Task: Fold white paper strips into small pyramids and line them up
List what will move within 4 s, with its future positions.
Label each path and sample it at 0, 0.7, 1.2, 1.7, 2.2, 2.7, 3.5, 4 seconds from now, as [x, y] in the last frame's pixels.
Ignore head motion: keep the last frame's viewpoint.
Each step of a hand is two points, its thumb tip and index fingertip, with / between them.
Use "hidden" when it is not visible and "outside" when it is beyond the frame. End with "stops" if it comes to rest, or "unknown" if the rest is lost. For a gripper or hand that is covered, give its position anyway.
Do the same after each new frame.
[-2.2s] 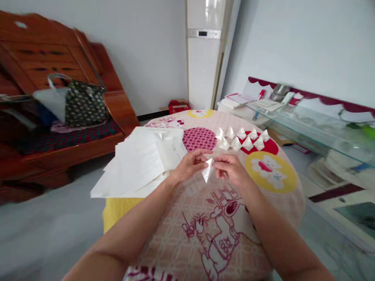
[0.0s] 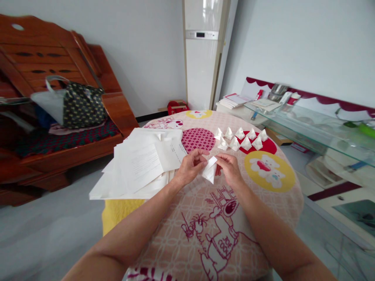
folded white paper: [210, 170] [206, 175] [208, 165] [202, 164] [205, 168] [206, 168] [205, 163] [210, 159]
left hand: [211, 162]/[207, 156] [210, 160]/[204, 168] [209, 161]/[204, 167] [204, 158]/[205, 157] [206, 160]/[209, 163] [209, 163]/[208, 163] [205, 158]/[204, 157] [203, 157]/[202, 158]
right hand: [214, 158]/[214, 164] [210, 162]/[212, 168] [213, 159]/[213, 164] [203, 170]/[203, 175] [210, 163]/[212, 169] [212, 160]/[213, 163] [209, 162]/[210, 169] [215, 158]/[215, 162]

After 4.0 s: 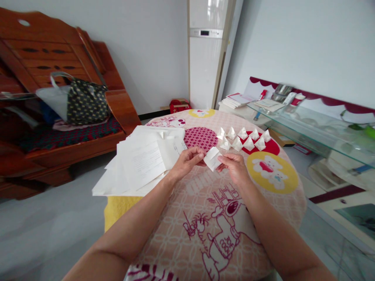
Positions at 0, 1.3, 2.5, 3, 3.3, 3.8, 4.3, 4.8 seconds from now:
folded white paper: [213, 158] [212, 158] [204, 162] [204, 161] [206, 171] [209, 175] stops
left hand: [206, 156]/[204, 157] [208, 160]/[202, 163] [203, 151]/[196, 159] [202, 152]/[196, 158] [207, 160]/[201, 165] [208, 168]/[208, 167] [204, 179]/[206, 172] [199, 176]/[204, 170]
right hand: [218, 157]/[217, 161] [217, 157]/[217, 161] [205, 168]/[206, 173] [205, 169]/[209, 175] [209, 166]/[210, 171] [213, 170]/[214, 172] [209, 179]/[210, 176] [214, 179]/[215, 179]

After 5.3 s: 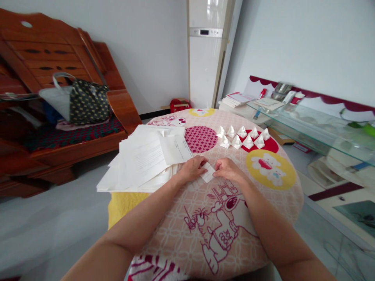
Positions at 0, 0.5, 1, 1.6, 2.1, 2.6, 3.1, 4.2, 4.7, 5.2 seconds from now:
folded white paper: [207, 173] [208, 162] [212, 169] stops
left hand: [206, 171]/[207, 165] [202, 161]/[203, 159] [210, 177]/[211, 160] [204, 168]/[208, 164] [201, 169]/[203, 163] [203, 170]/[209, 171] [203, 174]/[209, 173] [205, 164]/[204, 166] stops
right hand: [214, 175]/[216, 172] [212, 168]/[216, 170] [215, 163]/[213, 163] [210, 165]/[209, 165] [213, 164]/[210, 161] [217, 172]/[213, 177] [213, 174]/[213, 179] [215, 167]/[219, 171] stops

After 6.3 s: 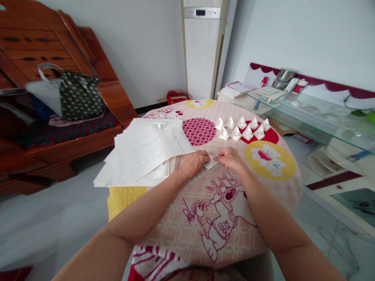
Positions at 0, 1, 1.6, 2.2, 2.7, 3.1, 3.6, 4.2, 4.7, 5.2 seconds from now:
folded white paper: [210, 162] [207, 162] [207, 162] [206, 161] [208, 162] [210, 156] [211, 157] [208, 154] stops
left hand: [204, 162]/[210, 164] [197, 158]/[208, 160] [202, 160]/[206, 155] [196, 159]/[206, 154] [204, 158]/[206, 158] [207, 148]/[207, 156] [209, 152]/[207, 155] [206, 150]/[204, 152] stops
right hand: [215, 159]/[218, 162] [209, 160]/[209, 161] [209, 161]/[209, 160] [209, 161]/[209, 161] [211, 159]/[215, 159] [211, 156]/[214, 160] [211, 156]/[215, 160] [220, 144]/[215, 146] [223, 145]/[216, 144] [215, 149]/[212, 146]

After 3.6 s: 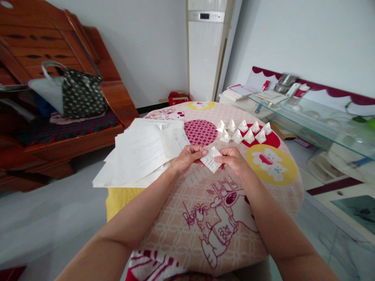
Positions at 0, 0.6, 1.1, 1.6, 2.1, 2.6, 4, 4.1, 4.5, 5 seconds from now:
folded white paper: [212, 159] [210, 156] [210, 156] [209, 155] [212, 161] [211, 164] [212, 168] [211, 170] [215, 166] [215, 166]
left hand: [210, 154]/[209, 158] [208, 153]/[205, 155] [208, 152]/[205, 155] [208, 152]/[204, 155] [213, 156]/[210, 159] [211, 153]/[207, 158] [210, 157]/[208, 162] [210, 159]/[208, 164] [216, 163]/[210, 166] [219, 161]/[215, 166]
right hand: [213, 159]/[216, 162] [221, 147]/[216, 149] [225, 147]/[218, 147] [217, 152]/[213, 149] [213, 154]/[213, 155] [211, 156]/[212, 158] [210, 158]/[212, 157] [210, 160]/[210, 160] [213, 157]/[215, 158] [214, 155]/[216, 158]

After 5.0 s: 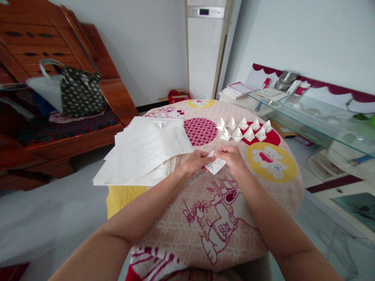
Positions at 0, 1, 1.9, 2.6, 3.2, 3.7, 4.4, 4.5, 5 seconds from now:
left hand: [219, 159]/[215, 164] [202, 163]/[208, 161] [207, 166]/[216, 170] [203, 168]/[206, 174] [206, 167]/[217, 173] [205, 168]/[217, 173] [212, 167]/[217, 156] [211, 167]/[216, 156] [213, 162]/[215, 149]
right hand: [213, 153]/[216, 156] [213, 161]/[214, 164] [215, 164]/[213, 163] [216, 162]/[212, 163] [217, 163]/[213, 163] [219, 168]/[217, 166] [220, 168]/[223, 167] [220, 169]/[222, 168] [218, 159]/[222, 161]

